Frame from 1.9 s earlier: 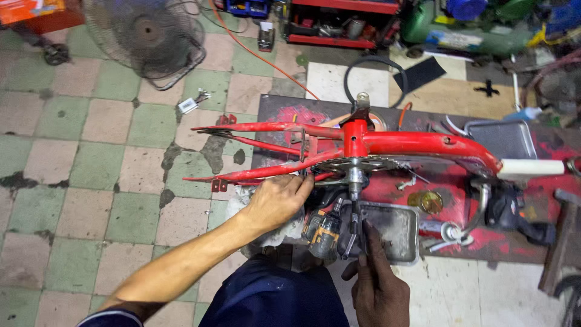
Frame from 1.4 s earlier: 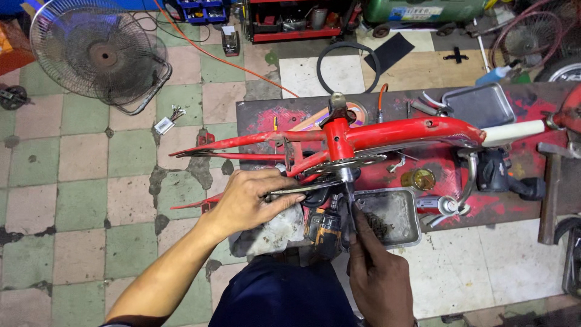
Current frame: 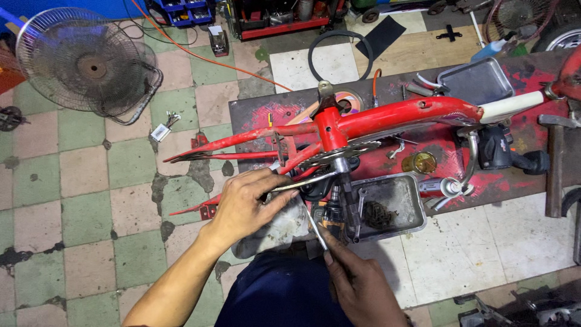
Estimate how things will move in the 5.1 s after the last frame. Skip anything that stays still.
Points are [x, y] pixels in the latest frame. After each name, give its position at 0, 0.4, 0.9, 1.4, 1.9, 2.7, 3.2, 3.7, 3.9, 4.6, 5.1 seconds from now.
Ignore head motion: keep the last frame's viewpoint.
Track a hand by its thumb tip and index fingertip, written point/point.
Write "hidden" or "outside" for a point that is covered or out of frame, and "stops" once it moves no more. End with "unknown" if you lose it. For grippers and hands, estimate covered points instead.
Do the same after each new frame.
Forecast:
crank arm with chainring: [332, 163] [330, 162] [328, 163] [320, 164] [331, 161] [336, 159] [310, 158] [305, 159] [311, 156] [336, 160] [334, 167]
long screwdriver: [320, 239] [341, 241] [381, 208] [394, 183] [406, 199] [422, 206] [389, 205] [391, 201] [389, 207] stops
silver combination wrench: [360, 207] [360, 207] [360, 207] [360, 207] [360, 207] [360, 207] [360, 207] [360, 207] [355, 212] [417, 200] [424, 217]
left hand: [293, 196]/[287, 183] [284, 194]/[278, 177] [284, 190]/[279, 181] [286, 191]/[279, 183] [284, 189]/[280, 182] [284, 197]/[273, 182] [282, 188]/[262, 173] [274, 183]/[254, 173] [275, 179]/[255, 172] [304, 199]/[284, 173] [303, 198]/[288, 182]
right hand: [329, 262]/[323, 227] [343, 254]/[339, 240] [397, 226]/[381, 193] [399, 193]/[372, 167] [386, 201]/[370, 184] [421, 213]/[419, 200] [383, 192]/[383, 193] [373, 193]/[378, 191] [340, 222]/[352, 220] [424, 211]/[425, 199] [438, 216]/[425, 193]

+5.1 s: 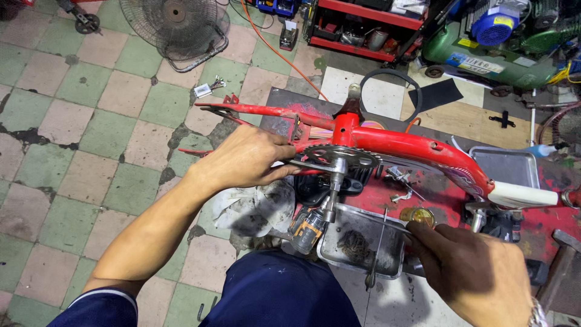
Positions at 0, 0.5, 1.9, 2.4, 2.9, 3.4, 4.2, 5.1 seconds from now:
crank puller threaded bolt: [332, 201] [333, 196] [323, 211] [325, 199] [328, 197] [325, 201] [327, 201] [325, 205]
silver combination wrench: [390, 223] [387, 215] [319, 232] [372, 218] [380, 209] [311, 209] [356, 206] [351, 212]
left hand: [295, 174]/[289, 156] [287, 164]/[270, 155] [287, 154]/[276, 155] [291, 156]/[278, 156] [293, 156]/[280, 157] [293, 157]/[281, 159] [302, 173]/[283, 164] [310, 188]/[309, 184]
right hand: [411, 249]/[409, 224] [399, 234]/[420, 233] [307, 232]/[302, 246] [395, 247]/[390, 224] [393, 232]/[396, 225] [309, 207]/[299, 205] [341, 208]/[319, 204] [332, 206]/[317, 209]

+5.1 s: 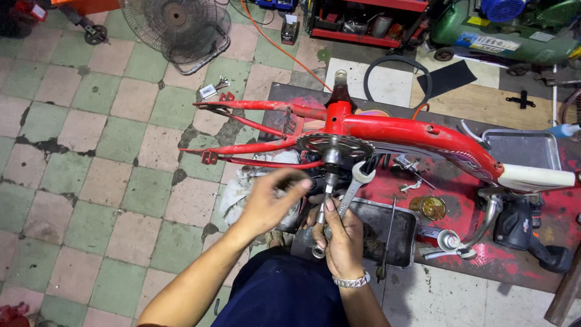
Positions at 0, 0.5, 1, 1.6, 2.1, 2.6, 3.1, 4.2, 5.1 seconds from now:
crank puller threaded bolt: [325, 202] [324, 197] [326, 196] [329, 196] [329, 195] [330, 196] [325, 194] [328, 188] [330, 222]
silver combination wrench: [343, 207] [354, 217] [344, 190] [345, 186] [345, 183] [345, 184] [346, 184] [347, 187] [319, 181]
left hand: [307, 185]/[307, 181] [326, 180]/[339, 192] [321, 176]/[341, 188] [324, 178]/[340, 185] [323, 178]/[341, 187] [327, 178]/[343, 187] [320, 176]/[338, 185] [335, 188]/[332, 190] [305, 209]/[295, 194]
right hand: [331, 202]/[317, 206] [343, 209]/[325, 213] [327, 193]/[330, 185] [334, 186]/[328, 184] [338, 187]/[330, 182] [334, 187]/[330, 185] [340, 185]/[333, 181] [335, 191]/[333, 184] [338, 221]/[322, 218]

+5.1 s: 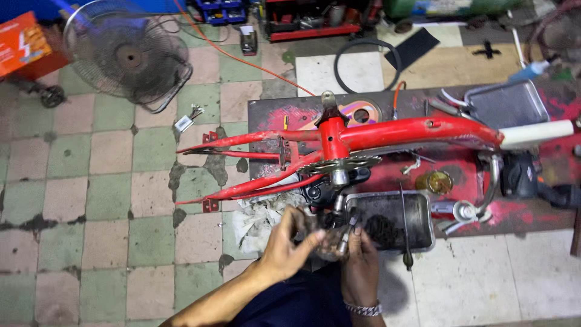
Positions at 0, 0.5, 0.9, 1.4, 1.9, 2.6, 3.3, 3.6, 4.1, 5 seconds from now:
crank arm with chainring: [339, 167] [333, 171] [333, 173] [332, 172] [330, 171] [329, 172] stops
crank puller threaded bolt: [348, 233] [337, 211] [330, 213] [331, 203] [328, 208] stops
silver combination wrench: [325, 194] [307, 196] [306, 198] [303, 198] [301, 197] [302, 198] [297, 199] stops
left hand: [323, 231]/[308, 217] [327, 203]/[325, 187] [322, 203]/[323, 191] [321, 203]/[322, 190] [318, 202]/[320, 190] [319, 202]/[319, 188] [315, 203]/[314, 189] [311, 205]/[310, 192] stops
right hand: [356, 230]/[339, 232] [333, 219]/[345, 211] [321, 207]/[335, 208] [333, 202]/[334, 213] [320, 203]/[332, 209] [320, 202]/[329, 209] [324, 199]/[326, 212] [317, 205]/[331, 205] [325, 204]/[326, 215] [331, 201]/[323, 216]

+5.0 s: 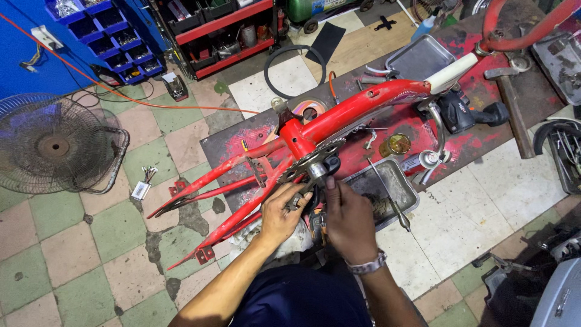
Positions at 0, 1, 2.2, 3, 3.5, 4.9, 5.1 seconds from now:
right hand: [329, 181]/[327, 198] [318, 186]/[329, 187] [327, 177]/[321, 201] [329, 176]/[328, 192] [318, 184]/[328, 182] [332, 174]/[332, 196] [339, 173]/[328, 196]

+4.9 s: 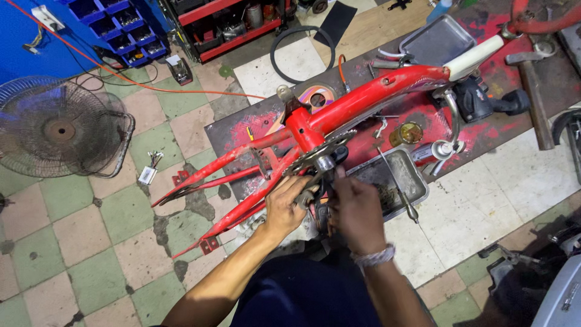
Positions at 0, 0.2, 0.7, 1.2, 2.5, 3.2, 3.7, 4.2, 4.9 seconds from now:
crank puller threaded bolt: [331, 181] [334, 185] [333, 181] [333, 186] [336, 187] [336, 187] [338, 190] [340, 193] [327, 188]
silver combination wrench: [304, 195] [306, 197] [306, 198] [308, 198] [319, 222] [383, 169] [376, 163] [372, 162] [317, 213]
left hand: [308, 194]/[310, 180] [309, 193]/[311, 179] [310, 193]/[311, 179] [310, 195]/[311, 179] [312, 206]/[319, 191] [299, 197]/[294, 182] [291, 198]/[285, 186] [307, 191]/[282, 191] [306, 190]/[288, 192]
right hand: [335, 172]/[334, 195] [342, 170]/[330, 194] [330, 181]/[341, 183] [341, 170]/[329, 188] [324, 238]/[322, 236] [395, 172]/[389, 161] [391, 170]/[383, 157] [379, 169]/[380, 158] [311, 220]/[306, 228]

